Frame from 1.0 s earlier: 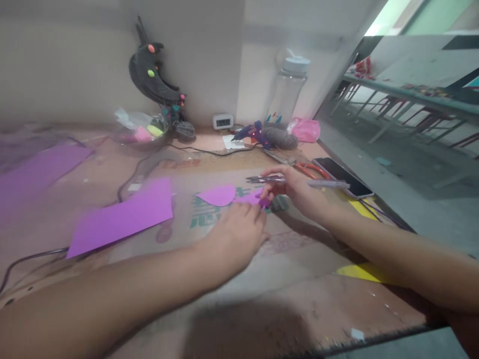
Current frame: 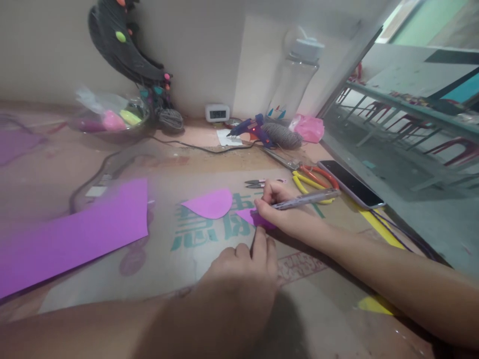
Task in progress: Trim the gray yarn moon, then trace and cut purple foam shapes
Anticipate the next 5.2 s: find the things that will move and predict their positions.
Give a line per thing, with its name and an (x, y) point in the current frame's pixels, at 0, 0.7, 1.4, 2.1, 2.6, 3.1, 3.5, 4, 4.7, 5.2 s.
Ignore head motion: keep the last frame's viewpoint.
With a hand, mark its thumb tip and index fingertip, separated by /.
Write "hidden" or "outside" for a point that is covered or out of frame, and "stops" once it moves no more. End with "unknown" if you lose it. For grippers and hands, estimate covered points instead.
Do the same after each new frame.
lavender mechanical pencil: (301, 200) (299, 201) (296, 200) (300, 197) (298, 198) (300, 198) (311, 187) (309, 194) (307, 196) (308, 191)
right hand: (255, 202)/(270, 206) (255, 202)/(269, 206) (251, 205)/(267, 208) (256, 199)/(270, 204) (258, 199)/(272, 204) (258, 204)/(273, 207) (266, 192)/(281, 198) (269, 197)/(283, 202) (262, 200)/(279, 204) (270, 205)/(284, 207)

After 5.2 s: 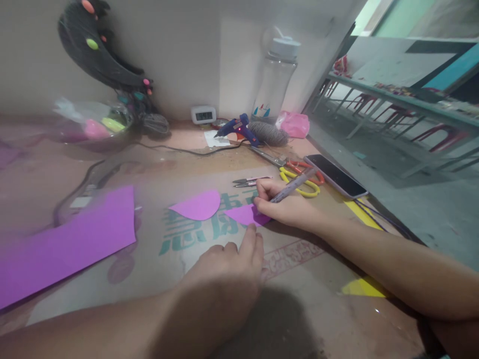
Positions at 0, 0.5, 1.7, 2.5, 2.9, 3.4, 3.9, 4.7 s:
lavender mechanical pencil: (290, 186) (293, 186) (292, 186) (311, 198) (307, 195) (302, 193) (299, 193) (304, 185)
right hand: (256, 203)/(269, 203) (255, 195)/(268, 198) (255, 198)/(270, 201) (259, 196)/(270, 196) (257, 198)/(272, 202) (259, 198)/(275, 204) (255, 199)/(272, 204) (262, 193)/(277, 201)

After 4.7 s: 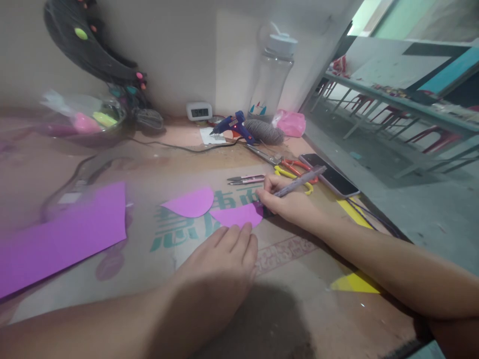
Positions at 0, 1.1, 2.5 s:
right hand: (256, 190)/(270, 199) (258, 196)/(273, 202) (263, 170)/(267, 179)

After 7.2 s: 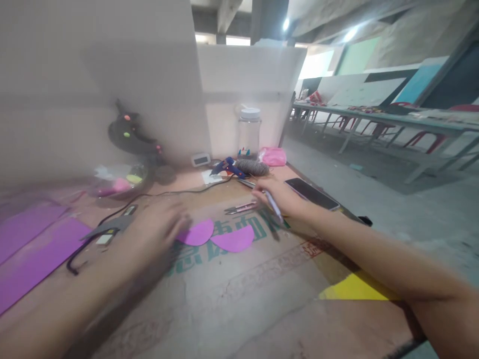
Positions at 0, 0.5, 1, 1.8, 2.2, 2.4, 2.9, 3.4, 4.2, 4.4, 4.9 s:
lavender mechanical pencil: (272, 204) (270, 187) (265, 228) (246, 247) (245, 245) (250, 248) (258, 245) (253, 243) (252, 241) (256, 246) (255, 246)
left hand: (188, 224)/(192, 217) (241, 280)/(245, 259) (239, 279)/(234, 255) (236, 274)/(233, 254) (234, 278)/(233, 256) (235, 277)/(234, 256) (237, 275)/(237, 250) (236, 276)/(238, 254) (235, 277)/(238, 255) (235, 276)/(238, 254) (236, 275)/(239, 251)
right hand: (254, 195)/(255, 199) (259, 182)/(261, 180) (233, 220)/(240, 223) (232, 236)/(231, 242) (231, 234)/(229, 238) (232, 236)/(232, 240) (236, 236)/(236, 241) (236, 231)/(236, 237) (238, 228)/(239, 237) (237, 232)/(239, 240) (242, 230)/(241, 240)

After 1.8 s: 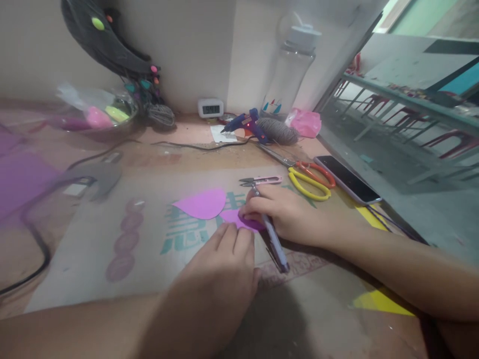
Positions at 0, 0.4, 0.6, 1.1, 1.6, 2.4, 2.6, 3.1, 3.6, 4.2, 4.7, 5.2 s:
lavender mechanical pencil: (271, 232) (267, 229) (275, 234) (286, 233) (278, 229) (278, 225) (283, 233) (281, 233) (286, 239) (281, 234) stops
left hand: (253, 262)/(248, 235) (248, 263)/(247, 236) (250, 263)/(248, 237) (255, 265)/(254, 232) (255, 266)/(256, 238) (253, 266)/(255, 238) (253, 265)/(256, 237) (255, 265)/(259, 235) (255, 267)/(259, 237) (263, 275)/(269, 240) stops
right hand: (253, 216)/(248, 221) (251, 213)/(246, 217) (252, 215)/(250, 219) (256, 216)/(255, 221) (256, 210)/(254, 216) (261, 207)/(259, 217) (259, 212)/(260, 221) (266, 210)/(261, 221) (259, 214)/(258, 222) (262, 217)/(257, 219) (256, 218)/(249, 225) (257, 218)/(251, 226)

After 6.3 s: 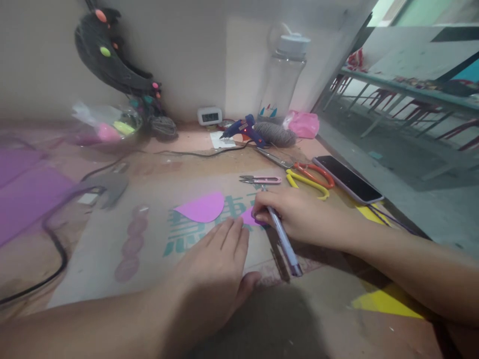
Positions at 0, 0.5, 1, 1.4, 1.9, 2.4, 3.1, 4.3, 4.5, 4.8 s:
lavender mechanical pencil: (282, 235) (269, 241) (266, 228) (266, 249) (273, 237) (270, 246) (287, 195) (284, 192) (285, 191) (336, 181)
purple foam half-heart shape: (249, 216) (250, 216) (251, 216) (252, 218) (254, 220) (243, 220) (259, 212) stops
purple foam half-heart shape: (203, 207) (203, 207) (203, 207) (203, 207) (203, 207) (203, 207) (203, 207) (202, 209) (199, 207) (190, 209)
small whitish eraser: hidden hidden hidden hidden hidden hidden (268, 179) (269, 187) (272, 187) (274, 192)
left hand: (254, 268)/(246, 230) (259, 266)/(244, 238) (258, 267)/(242, 235) (259, 268)/(243, 237) (256, 267)/(243, 235) (258, 266)/(244, 236) (253, 263)/(243, 237) (252, 260)/(248, 225) (249, 252)/(250, 220) (248, 247)/(248, 215)
right hand: (260, 217)/(259, 220) (257, 213)/(251, 217) (254, 211)/(250, 217) (253, 217)/(251, 223) (262, 215)/(259, 223) (259, 218)/(256, 225) (266, 181)/(266, 181) (265, 182)/(271, 181) (270, 178)/(281, 178) (296, 163)/(273, 185)

